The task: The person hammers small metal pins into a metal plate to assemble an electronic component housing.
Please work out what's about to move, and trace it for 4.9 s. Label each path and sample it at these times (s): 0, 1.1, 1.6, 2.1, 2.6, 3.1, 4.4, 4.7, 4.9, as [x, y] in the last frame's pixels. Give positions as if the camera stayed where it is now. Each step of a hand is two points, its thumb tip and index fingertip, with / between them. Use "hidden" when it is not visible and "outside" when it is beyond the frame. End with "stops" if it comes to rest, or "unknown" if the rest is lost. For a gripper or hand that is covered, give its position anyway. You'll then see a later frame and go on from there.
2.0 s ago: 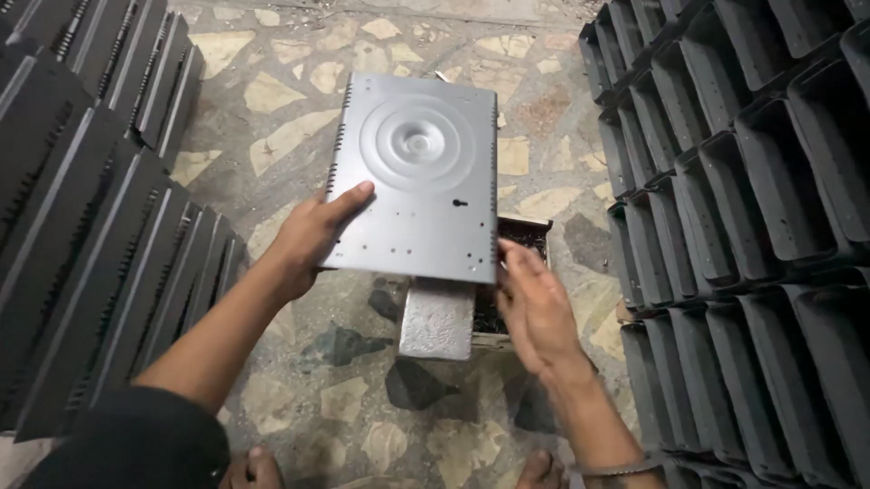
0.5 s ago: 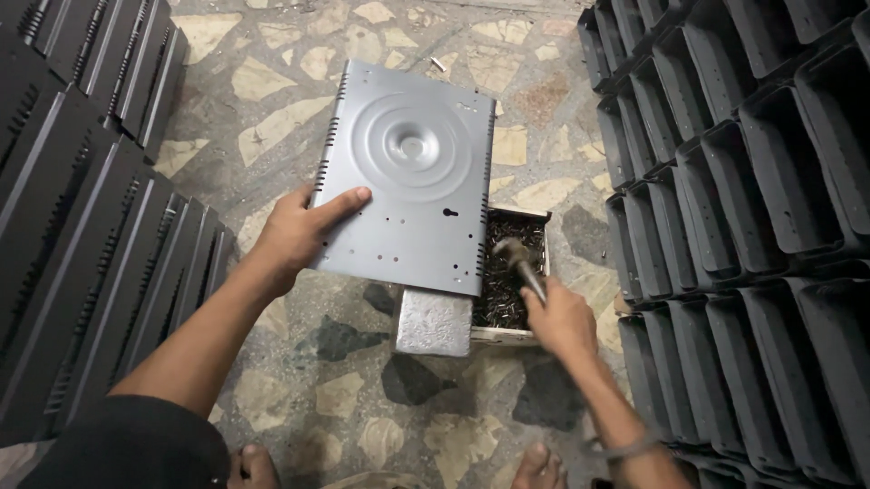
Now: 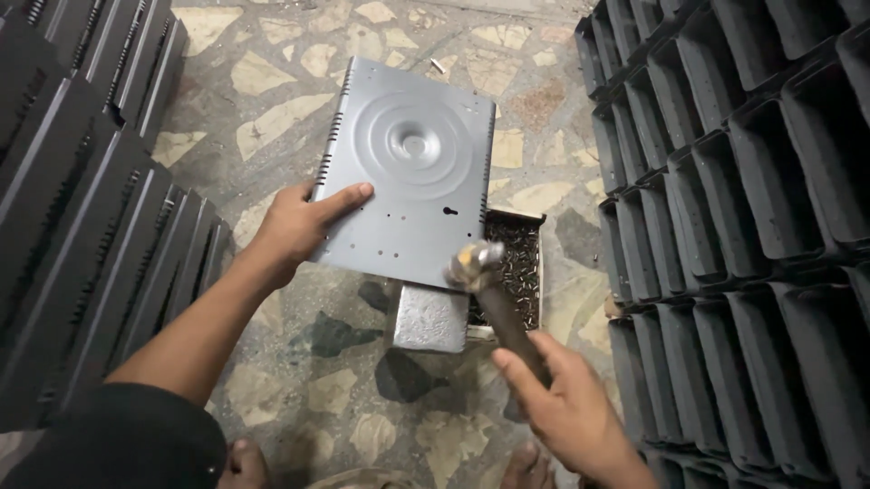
gray perforated metal plate: [406, 177] [409, 180] [412, 191] [481, 226] [501, 322] hidden hidden hidden hidden
hammer: [499, 307] [543, 287] [517, 293] stops
left hand: [363, 191]/[350, 205] [370, 192]/[353, 200] [369, 200]/[360, 217] [424, 245]/[409, 211] [621, 211]/[559, 147] unknown
right hand: [510, 354]/[513, 346] [518, 352]/[530, 338] [526, 324]/[545, 316] [564, 253]/[523, 234] [632, 288]/[578, 247] [761, 234]/[725, 226] [559, 283]/[540, 290] [470, 301]/[483, 294] [456, 305]/[464, 292]

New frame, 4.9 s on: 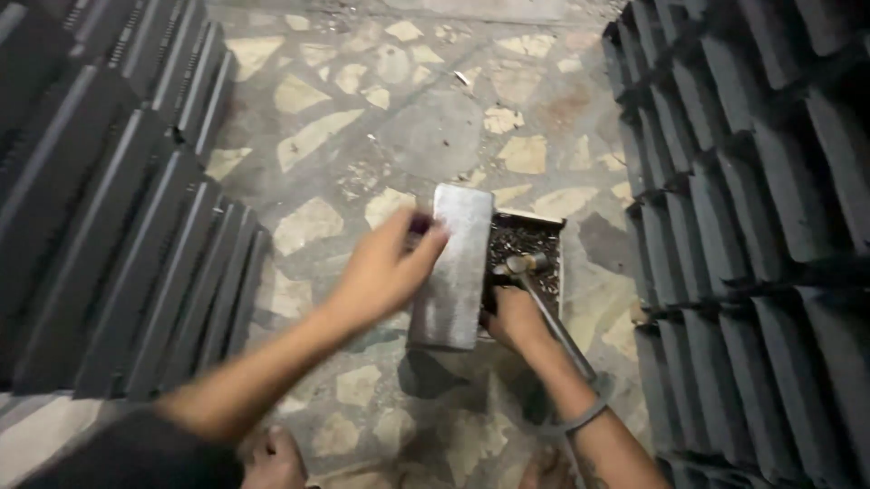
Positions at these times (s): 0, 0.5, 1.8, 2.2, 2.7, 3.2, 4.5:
left hand: [441, 236]/[432, 227] [524, 248]/[521, 236] [449, 260]/[439, 257] [454, 270]/[456, 255] [447, 271]/[451, 260] [447, 277]/[450, 266] [436, 291]/[438, 244]
right hand: [485, 309]/[493, 297] [519, 290]/[520, 283] [508, 275]/[491, 264] [485, 280]/[476, 274] [478, 283]/[482, 270] [478, 284]/[482, 273] unknown

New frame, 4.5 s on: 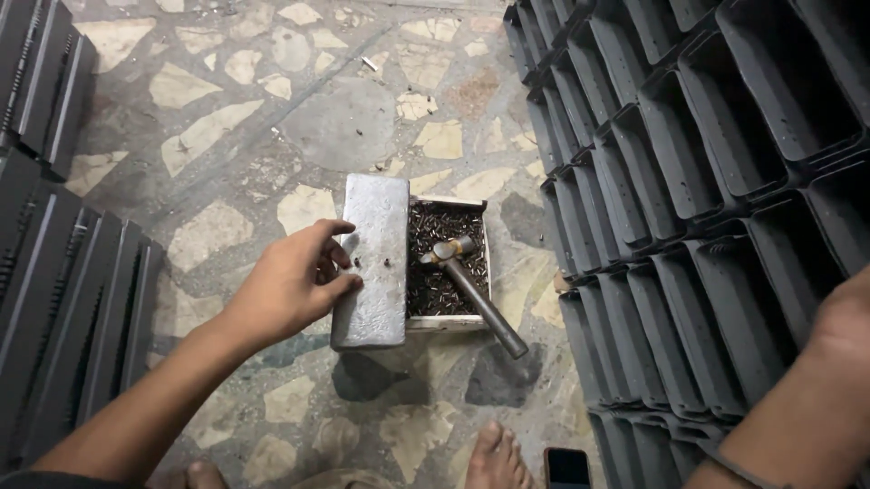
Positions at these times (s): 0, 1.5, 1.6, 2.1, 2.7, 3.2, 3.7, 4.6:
gray perforated metal plate: hidden [472, 303] [481, 281] [425, 149] [407, 212] stops
left hand: [354, 280]/[351, 231] [398, 343]/[419, 253] [397, 328]/[406, 223] [356, 187]/[341, 185] [352, 245]/[346, 231] stops

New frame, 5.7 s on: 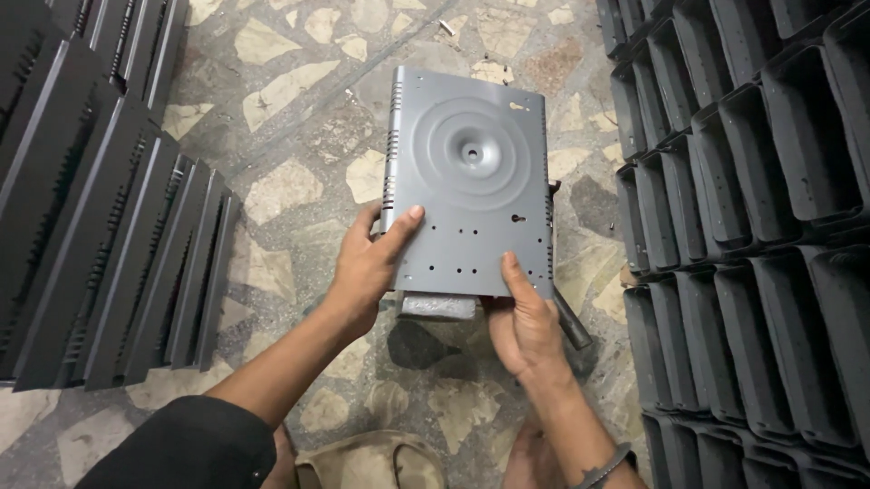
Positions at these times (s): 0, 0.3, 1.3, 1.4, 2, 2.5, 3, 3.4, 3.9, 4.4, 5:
gray perforated metal plate: [470, 183] [471, 183] [470, 181] [470, 181] [472, 180] [470, 180] [477, 180] [472, 174] [473, 181] [410, 171] [404, 167]
hammer: [568, 319] [568, 319] [648, 184] [678, 166] hidden hidden hidden [520, 216] [503, 270] [552, 255] [582, 332]
left hand: [415, 212]/[400, 204] [414, 211]/[412, 205] [402, 192]/[411, 210] [402, 192]/[411, 207] [405, 192]/[405, 200] [402, 194]/[402, 198] [406, 193]/[404, 202] [401, 190]/[401, 196] [404, 194]/[401, 195] [337, 186]/[358, 209] [333, 179]/[350, 207]
right hand: [510, 260]/[503, 235] [501, 304]/[497, 309] [617, 216]/[608, 230] [627, 226]/[608, 223] [562, 290]/[566, 283] [710, 269]/[688, 317] [534, 308]/[547, 303] [542, 295]/[545, 288] [509, 321]/[522, 318] [551, 282]/[565, 285] [483, 285]/[494, 276]

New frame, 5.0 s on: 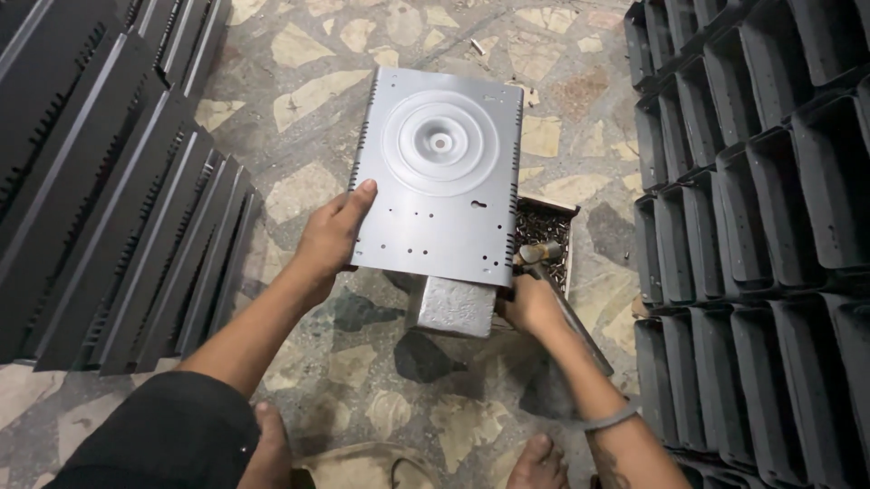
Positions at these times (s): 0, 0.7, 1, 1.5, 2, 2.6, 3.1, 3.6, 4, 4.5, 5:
gray perforated metal plate: [438, 178] [444, 137] [445, 138] [449, 142] [451, 156] [450, 156] [445, 157] [451, 155] [449, 159] [445, 160] [482, 191]
hammer: [555, 293] [555, 293] [555, 293] [555, 293] [555, 293] [555, 293] [582, 279] [549, 295] [560, 289] [576, 281] hidden
left hand: [369, 184]/[381, 212] [387, 145]/[387, 181] [386, 144]/[386, 182] [385, 155]/[390, 171] [388, 166]/[391, 170] [394, 166]/[392, 172] [393, 167]/[386, 180] [398, 165]/[389, 177] [397, 169]/[390, 178] [393, 171]/[387, 177] [408, 198]/[415, 198]
right hand: [499, 302]/[510, 293] [515, 257]/[523, 247] [527, 249]/[530, 235] [539, 249]/[528, 236] [522, 264]/[522, 248] [524, 263]/[520, 252] [572, 257]/[576, 272] [619, 384]/[578, 389] [540, 442]/[551, 448] [566, 329]/[583, 333] [591, 262]/[556, 242]

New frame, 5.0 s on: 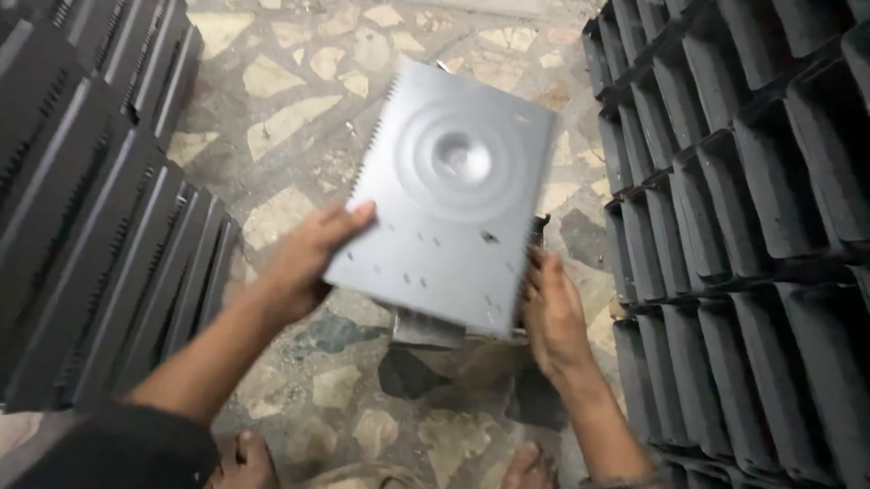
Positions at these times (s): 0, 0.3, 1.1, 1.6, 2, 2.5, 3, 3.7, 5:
gray perforated metal plate: [446, 197] [529, 253] hidden hidden hidden hidden hidden hidden hidden
left hand: [370, 208]/[382, 208] [434, 218]/[424, 169] [260, 416]/[248, 418] [242, 419]/[237, 425] [237, 425]/[236, 434] [240, 427]/[237, 431] [284, 278]/[296, 228] [446, 245]/[449, 228] [414, 237]/[412, 220]
right hand: [556, 258]/[524, 241] [633, 273]/[585, 244] [642, 236]/[613, 216] [593, 268]/[567, 253] [538, 271]/[519, 270] [460, 289]/[458, 287] [481, 266]/[479, 253] [457, 233]/[454, 237] [439, 241]/[450, 235]

